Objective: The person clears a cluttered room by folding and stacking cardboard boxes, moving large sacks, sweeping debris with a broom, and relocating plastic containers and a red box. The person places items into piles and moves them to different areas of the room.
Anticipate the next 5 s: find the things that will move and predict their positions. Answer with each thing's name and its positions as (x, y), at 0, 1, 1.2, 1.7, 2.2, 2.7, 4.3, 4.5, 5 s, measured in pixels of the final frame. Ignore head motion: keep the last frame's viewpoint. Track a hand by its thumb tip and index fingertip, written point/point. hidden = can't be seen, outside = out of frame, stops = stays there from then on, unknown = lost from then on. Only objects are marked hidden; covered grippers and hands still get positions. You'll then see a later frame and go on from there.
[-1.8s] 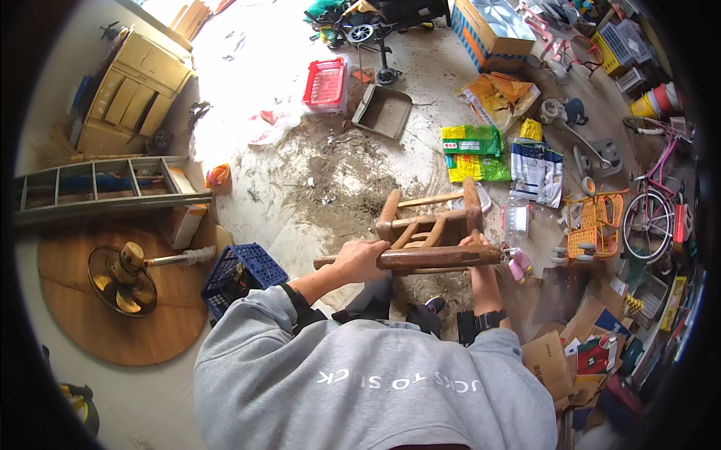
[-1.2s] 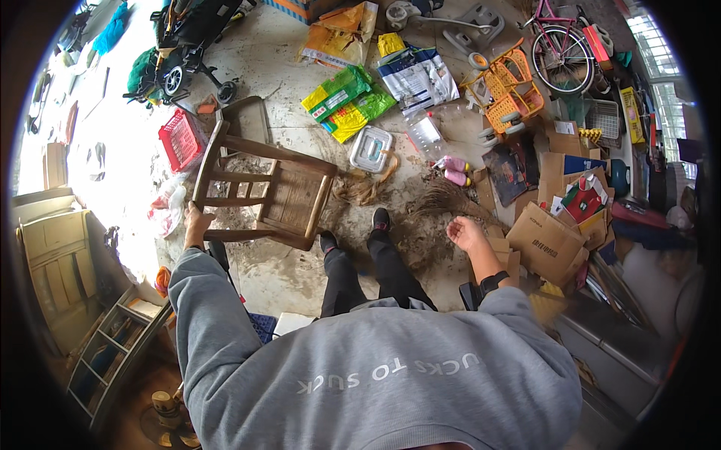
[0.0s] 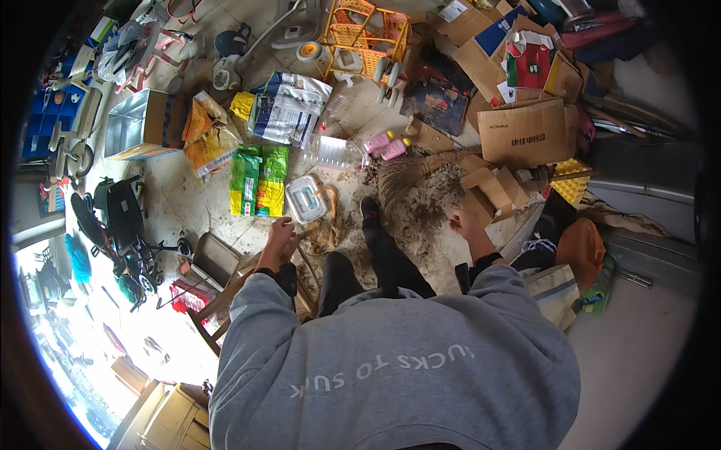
large clear plastic jug: (335, 152) (335, 152) (335, 152) (335, 152) (331, 151) (317, 174) (318, 117) (301, 99) (287, 71)
clear plastic bottle with red cap: (335, 111) (335, 111) (335, 111) (335, 111) (335, 111) (335, 111) (381, 134) (388, 139) (356, 136)
left hand: (293, 224)/(291, 219) (286, 165)/(290, 161) (332, 148)/(335, 144) (363, 182)/(364, 181) (345, 169)/(338, 170) (303, 160)/(301, 159) (294, 94)/(296, 86) (288, 72)/(291, 64) (278, 33)/(282, 30)
right hand: (454, 210)/(455, 212) (425, 186)/(427, 185) (415, 188)/(415, 189) (371, 155)/(380, 156) (350, 159)/(349, 165) (337, 140)/(337, 146) (396, 116)/(401, 122) (403, 114)/(408, 121) (371, 92)/(372, 99)

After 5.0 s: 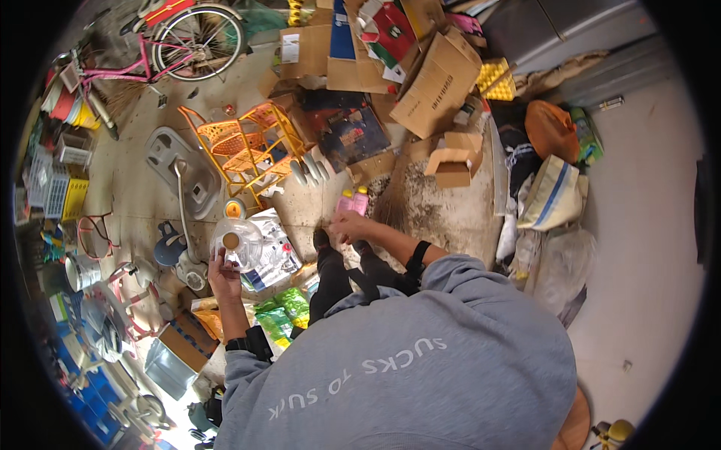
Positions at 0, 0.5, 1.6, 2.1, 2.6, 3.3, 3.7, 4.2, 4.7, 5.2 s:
large clear plastic jug: (238, 243) (249, 248) hidden hidden (370, 302) stops
clear plastic bottle with red cap: (330, 228) (310, 241) stops
small brown cardboard box: (454, 160) (454, 160) (454, 160) (454, 160) (454, 160) (463, 157) (506, 178) (533, 192) (551, 197) (537, 206)
left hand: (217, 257)/(214, 245) (251, 229)/(251, 228) (412, 169)/(409, 166) (449, 147)/(447, 146) (451, 200)/(445, 199) (453, 200)/(447, 197) (498, 183)/(497, 161) (514, 187)/(521, 166) (537, 199)/(544, 175) (529, 207)/(525, 187)
right hand: (327, 229)/(329, 226) (438, 262)/(439, 265) (495, 254)/(492, 255) (517, 186)/(516, 187) (493, 168)/(491, 166) (486, 161)/(483, 159) (517, 174)/(516, 172) (547, 186)/(546, 184) (564, 187)/(563, 188) (554, 177)/(550, 176)

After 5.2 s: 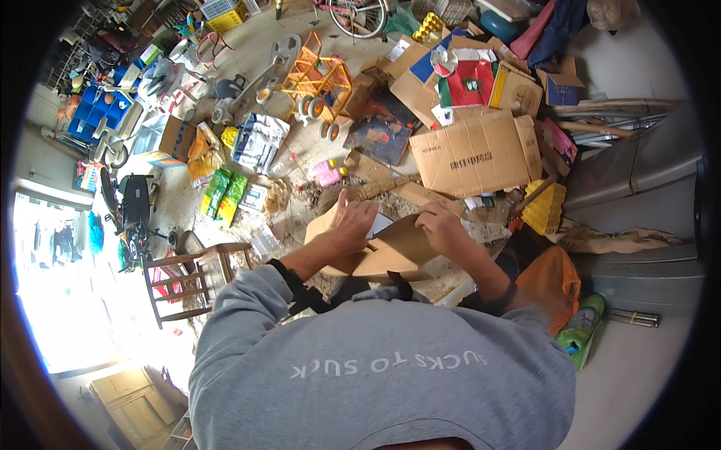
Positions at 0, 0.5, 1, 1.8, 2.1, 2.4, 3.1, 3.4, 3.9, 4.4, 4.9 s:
small brown cardboard box: (377, 244) (359, 237) (350, 243) (360, 223) (355, 223) (352, 233) (368, 259) (370, 267) (388, 225) (375, 230) (390, 250)
left hand: (370, 236)/(377, 203) (358, 221)/(362, 192) (350, 227)/(350, 222) (327, 217)/(300, 175) (303, 206)/(279, 174) (304, 203)/(305, 203) (347, 235)/(345, 236) (346, 239)/(356, 236) (329, 204)/(309, 158) (340, 200)/(335, 200) (369, 227)/(362, 223)
right hand: (422, 228)/(417, 221) (369, 216)/(368, 204) (366, 227)/(366, 223) (425, 203)/(424, 195) (431, 211)/(432, 200) (410, 214)/(426, 183) (358, 238)/(357, 217) (379, 243)/(365, 231) (447, 212)/(440, 192) (401, 216)/(405, 189) (378, 220)/(374, 214)

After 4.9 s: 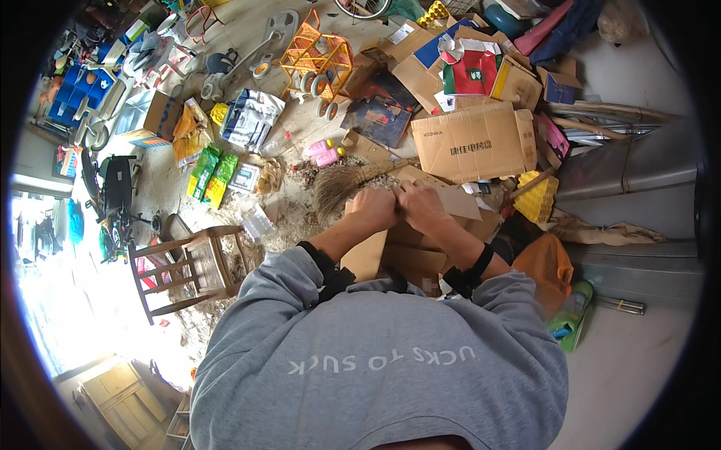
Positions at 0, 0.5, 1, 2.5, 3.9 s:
small brown cardboard box: (415, 234) (415, 247) (388, 209) (375, 226) (436, 184)
left hand: (396, 210)/(387, 206) (395, 220)/(396, 211) (346, 196)/(338, 198) (348, 195)/(354, 170) (444, 146)/(435, 130)
right hand: (406, 203)/(402, 197) (423, 201)/(423, 198) (472, 182)/(480, 172) (410, 223)/(406, 216) (449, 208)/(444, 198)

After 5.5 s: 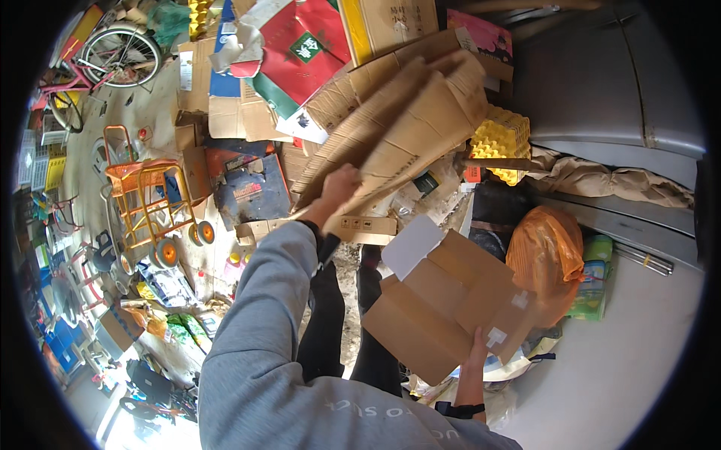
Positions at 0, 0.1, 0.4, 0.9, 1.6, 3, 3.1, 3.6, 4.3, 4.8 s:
small brown cardboard box: (451, 298) (452, 301) (476, 319) (408, 361) (257, 405) (269, 439) (271, 442) (268, 416) (276, 447) outside
large flattened KONKA cardboard box: (394, 129) (393, 143) (314, 209) (239, 334) (270, 439) outside outside (284, 449) (280, 449) outside
left hand: (358, 183)/(354, 176) (364, 195)/(361, 191) (307, 244)/(311, 241) (257, 332)/(258, 334) (283, 433)/(283, 433) outside outside outside outside outside
right hand: (479, 329)/(478, 323) (483, 330)/(483, 324) (515, 348)/(516, 334) (479, 352)/(486, 324) (303, 393)/(289, 384) (314, 418)/(304, 414) (318, 422)/(309, 417) (291, 396)/(280, 388) (320, 433)/(294, 427) (276, 443)/(269, 440)

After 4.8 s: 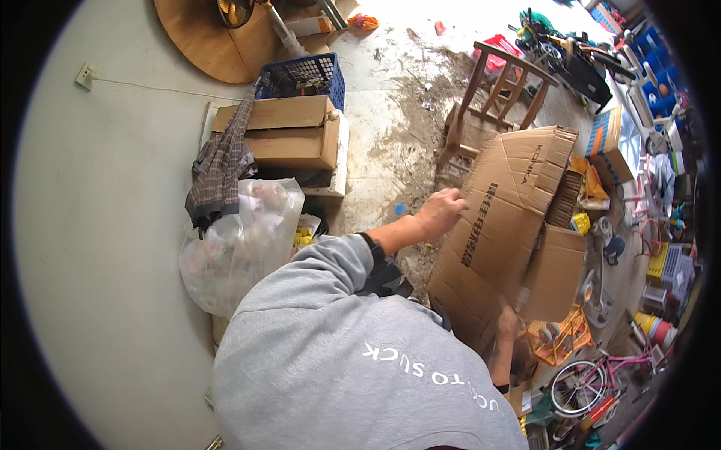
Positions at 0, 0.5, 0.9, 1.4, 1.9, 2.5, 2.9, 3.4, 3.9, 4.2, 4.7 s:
small brown cardboard box: (554, 270) (577, 174) (543, 79) (513, 24) (480, 18) (336, 43) (332, 77) (331, 100) (331, 100) (331, 100) hidden
large flattened KONKA cardboard box: (501, 231) (506, 130) (473, 63) (439, 18) (404, 13) (254, 64) (257, 98) (272, 101) (279, 94) (304, 65) (340, 23)
left hand: (461, 219)/(466, 212) (424, 192)/(425, 187) (394, 158)/(392, 152) (380, 86)/(379, 83) (365, 79)/(344, 90) (279, 136)/(250, 139) (290, 158)/(267, 149) (270, 177)/(251, 161) (264, 158)/(247, 142) (326, 104)/(315, 84) (438, 59)/(443, 43)
right hand: (503, 301)/(509, 294) (529, 216)/(536, 206) (516, 120)/(521, 110) (483, 51)/(488, 49) (462, 35)/(460, 38) (332, 74)/(329, 78) (326, 108)/(330, 110) (324, 143)/(328, 147) (475, 126)/(474, 126) (495, 154)/(494, 154) (498, 181)/(496, 184)

